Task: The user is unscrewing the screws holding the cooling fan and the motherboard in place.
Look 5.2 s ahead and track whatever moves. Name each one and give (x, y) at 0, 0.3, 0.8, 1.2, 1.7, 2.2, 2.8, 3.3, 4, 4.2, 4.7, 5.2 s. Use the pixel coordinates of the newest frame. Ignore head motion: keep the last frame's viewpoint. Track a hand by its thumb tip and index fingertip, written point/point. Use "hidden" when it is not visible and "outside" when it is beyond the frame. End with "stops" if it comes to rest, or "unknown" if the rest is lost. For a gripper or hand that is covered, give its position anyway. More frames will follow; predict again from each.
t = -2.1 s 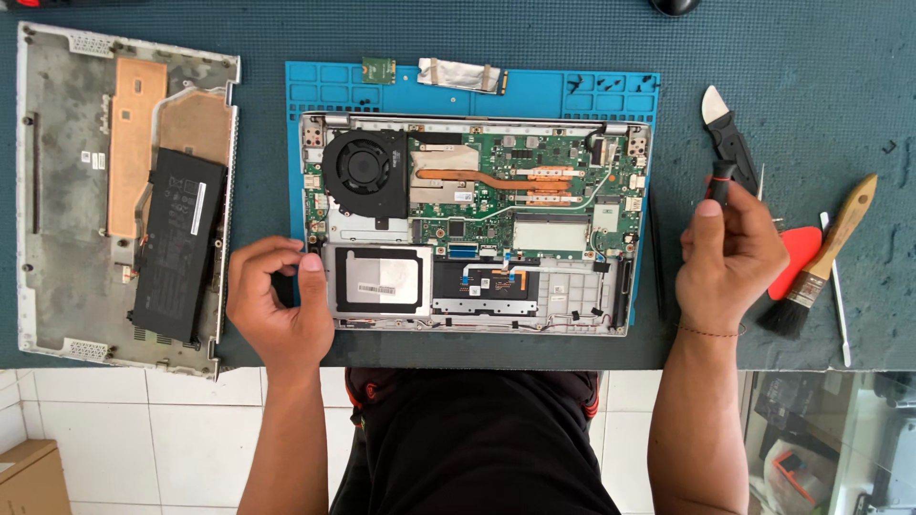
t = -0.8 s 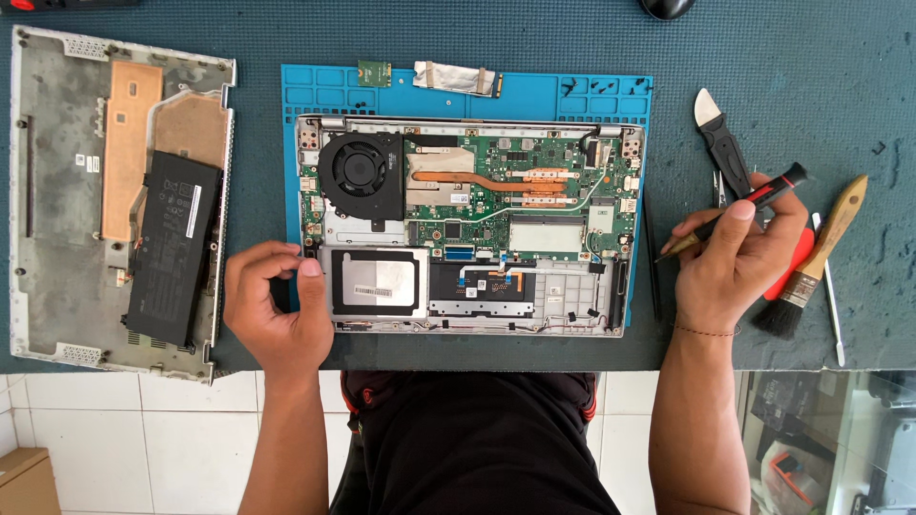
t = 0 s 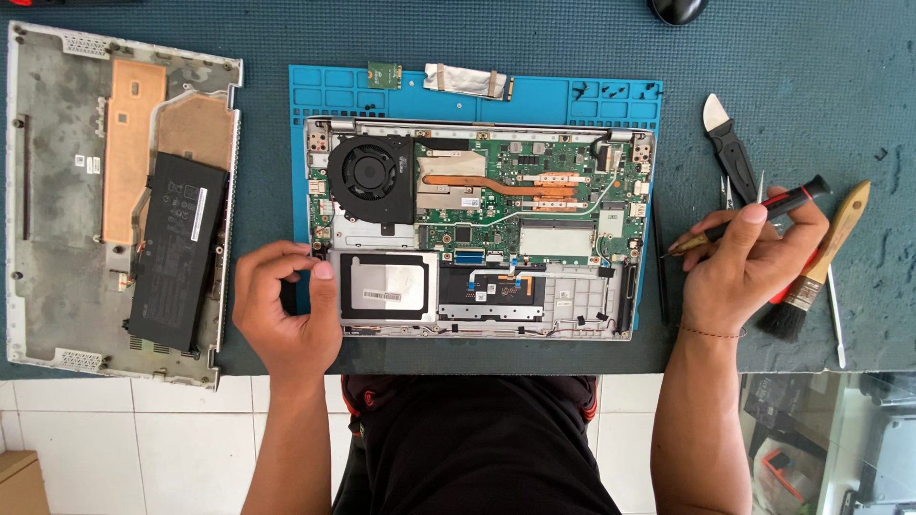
black and red precision screwdriver: (744, 219) (744, 221) (746, 220) (757, 217) (781, 228) (686, 189) (718, 177) (593, 202) (367, 184) (338, 180) (328, 192) (322, 205)
left hand: (321, 264)/(312, 265) (321, 263)/(313, 262) (325, 262)/(318, 261) (330, 262)/(315, 248) (339, 273)/(311, 239) (335, 274)/(308, 240) (321, 253)/(308, 203) (287, 147)/(294, 113) (341, 233)/(306, 128) (336, 227)/(275, 119) (339, 239)/(302, 128) (301, 218)/(286, 129)
right hand: (764, 208)/(768, 204) (765, 209)/(777, 219) (770, 212)/(777, 215) (779, 217)/(790, 195) (794, 226)/(825, 188) (675, 198)/(692, 182) (702, 194)/(715, 183) (558, 219)/(606, 176) (364, 199)/(380, 160) (338, 197)/(352, 154) (326, 208)/(337, 161) (314, 220)/(329, 179)

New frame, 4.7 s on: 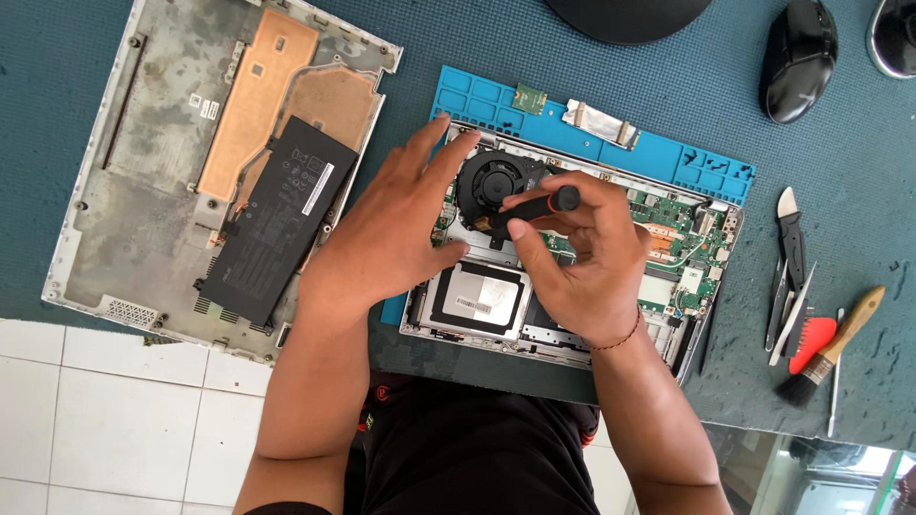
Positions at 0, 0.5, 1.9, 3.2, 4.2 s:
black and red precision screwdriver: (527, 210) (509, 219) (477, 223) stops
left hand: (467, 247)/(474, 135) (451, 221)/(469, 134) (449, 184)/(444, 110) (436, 190)/(437, 147) (441, 193)/(436, 151)
right hand: (515, 224)/(551, 185) (491, 231)/(530, 198) (468, 236)/(485, 232) (463, 236)/(474, 211) (465, 226)/(471, 215)

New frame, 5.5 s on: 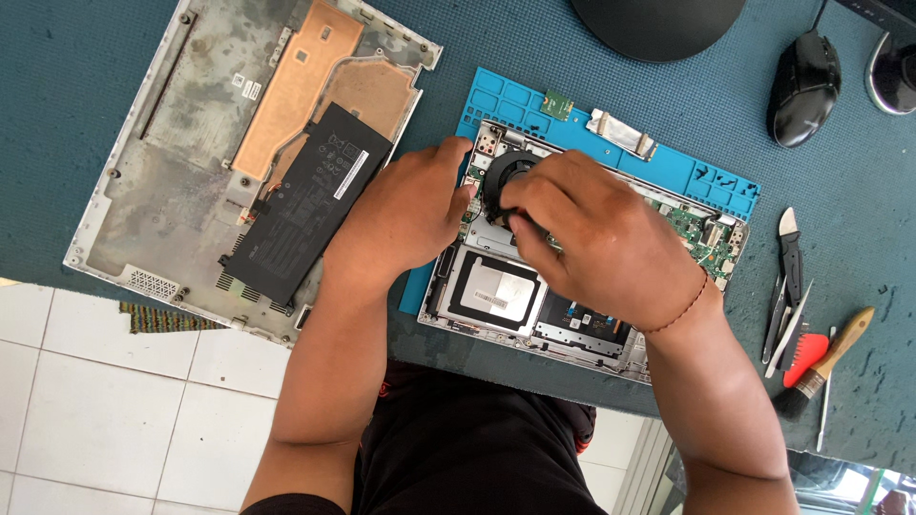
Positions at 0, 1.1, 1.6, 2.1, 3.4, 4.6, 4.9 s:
black and red precision screwdriver: (510, 213) (512, 208) (508, 217) (515, 216) (516, 223) (639, 209) (648, 220)
left hand: (470, 188)/(467, 145) (474, 190)/(466, 155) (486, 200)/(468, 155) (484, 213)/(465, 156) (483, 216)/(461, 173) (517, 224)/(517, 211) (563, 234)/(560, 228)
right hand: (515, 212)/(508, 203) (514, 211)/(518, 197) (515, 215)/(506, 203) (505, 225)/(512, 203) (537, 224)/(505, 213) (652, 189)/(674, 196) (672, 201)/(685, 206)

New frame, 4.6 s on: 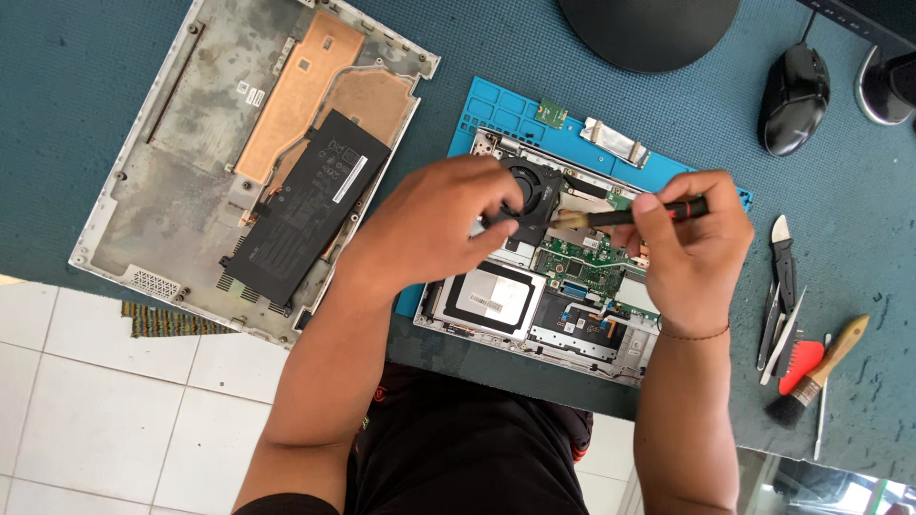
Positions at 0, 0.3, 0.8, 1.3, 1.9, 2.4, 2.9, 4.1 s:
black and red precision screwdriver: (630, 215) (639, 225) (640, 230) (620, 236) (616, 244) (595, 226) (536, 161) (507, 158)
left hand: (511, 228)/(510, 216) (555, 238)/(552, 232) (560, 228)/(549, 234) (574, 235)/(558, 239) (569, 237)/(557, 240) (522, 169)/(537, 173) (470, 178)/(515, 156) (496, 213)/(471, 124)
right hand: (641, 195)/(663, 202) (662, 207)/(675, 212) (661, 218)/(676, 224) (628, 227)/(644, 233) (618, 235)/(636, 242) (599, 218)/(622, 223) (529, 142)/(550, 147) (488, 144)/(518, 151)

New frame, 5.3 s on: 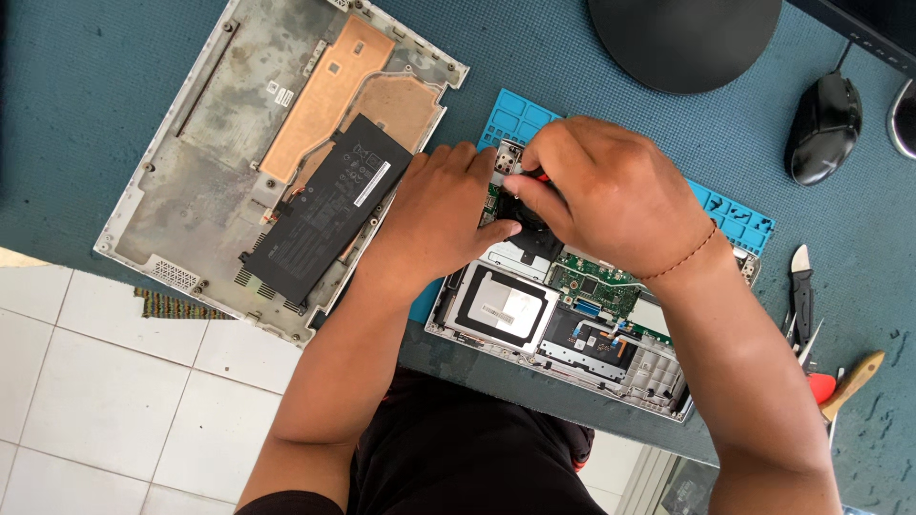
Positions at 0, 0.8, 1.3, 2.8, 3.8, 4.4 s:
left hand: (516, 226)/(491, 166) (516, 228)/(489, 167) (515, 246)/(492, 158) (484, 195)/(476, 193) (480, 198)/(481, 185) (480, 196)/(480, 185)
right hand: (510, 177)/(548, 173) (513, 173)/(545, 164) (524, 165)/(539, 167) (508, 174)/(543, 169) (535, 165)/(533, 166) (504, 167)/(536, 164)

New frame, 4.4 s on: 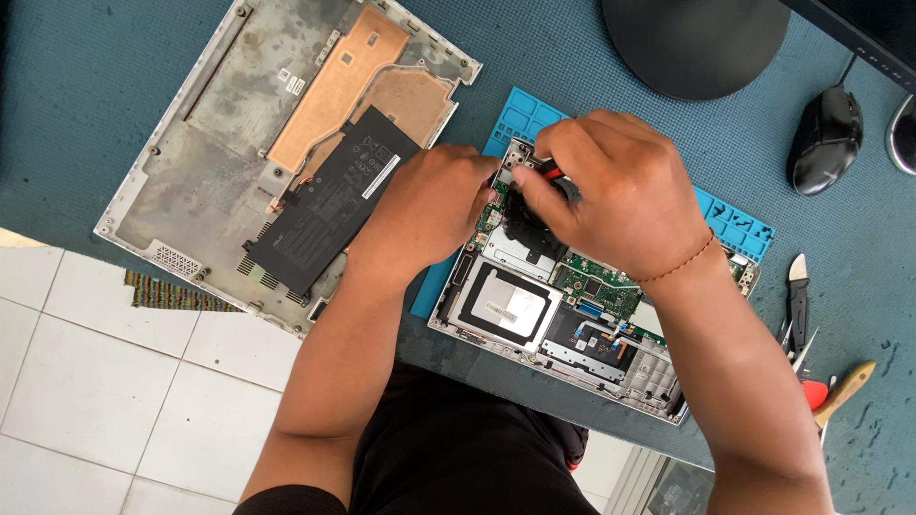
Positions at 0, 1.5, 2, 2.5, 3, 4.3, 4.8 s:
black and red precision screwdriver: (550, 172) (560, 173) (613, 168) (685, 248) (679, 268) (677, 264) (673, 282)
left hand: (488, 194)/(489, 183) (486, 193)/(485, 191) (497, 192)/(510, 175) (572, 253)/(577, 229) (589, 259)/(595, 252) (583, 258)/(592, 247) (601, 276)/(608, 269)
right hand: (518, 164)/(550, 162) (562, 178)/(544, 171) (608, 167)/(641, 131) (695, 254)/(743, 238) (688, 280)/(733, 277) (688, 273)/(727, 266) (666, 290)/(700, 278)

